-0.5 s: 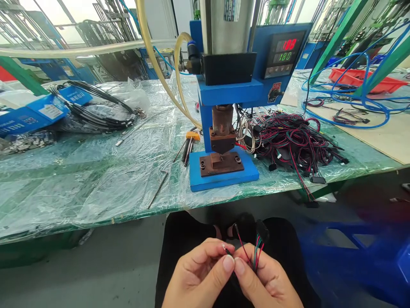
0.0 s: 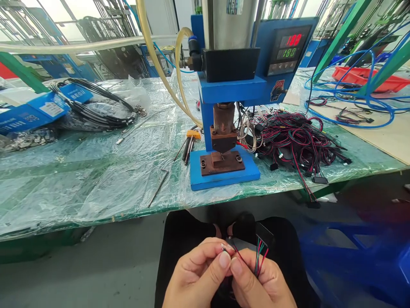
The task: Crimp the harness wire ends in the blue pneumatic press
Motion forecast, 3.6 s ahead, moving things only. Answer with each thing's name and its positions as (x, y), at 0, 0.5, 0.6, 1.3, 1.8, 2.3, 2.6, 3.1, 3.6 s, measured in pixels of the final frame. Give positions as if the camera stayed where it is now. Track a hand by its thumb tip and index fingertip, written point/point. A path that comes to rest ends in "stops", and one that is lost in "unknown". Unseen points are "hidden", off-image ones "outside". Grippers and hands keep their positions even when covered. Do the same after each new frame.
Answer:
multicolored wire harness with black connector: (259, 254) (257, 254) (255, 252) (267, 250) (267, 251) (268, 254) stops
left hand: (232, 251)/(233, 255) (224, 251)/(229, 260) (223, 251)/(228, 263) (228, 263)/(240, 264) (228, 264)/(240, 265) (224, 265)/(229, 278) (226, 266)/(230, 275) (225, 264)/(229, 277) (224, 268)/(233, 278)

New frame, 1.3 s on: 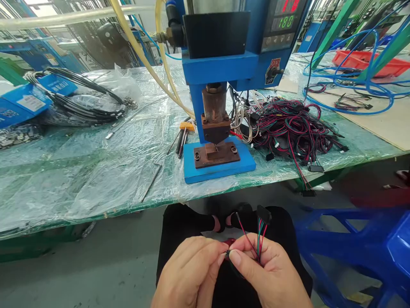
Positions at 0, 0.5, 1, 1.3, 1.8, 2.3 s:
left hand: (220, 255)/(233, 256) (221, 256)/(232, 256) (217, 257)/(221, 270) (219, 258)/(222, 266) (218, 256)/(222, 269) (216, 260)/(226, 270)
right hand: (229, 248)/(226, 258) (229, 247)/(227, 259) (229, 254)/(227, 269) (230, 254)/(227, 267) (230, 253)/(228, 267) (229, 255)/(227, 271)

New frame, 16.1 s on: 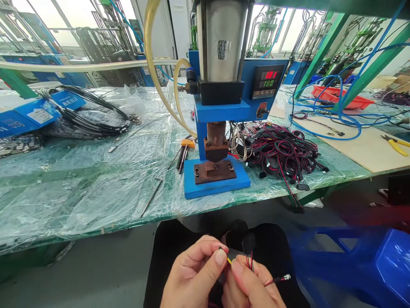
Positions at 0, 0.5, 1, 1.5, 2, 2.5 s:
multicolored wire harness with black connector: (249, 260) (241, 249) (245, 250) (244, 252) (242, 256) (244, 256)
left hand: (227, 250)/(226, 259) (224, 246)/(219, 236) (228, 244)/(226, 252) (234, 255)/(231, 249) (228, 254)/(224, 255) (235, 261)/(232, 272)

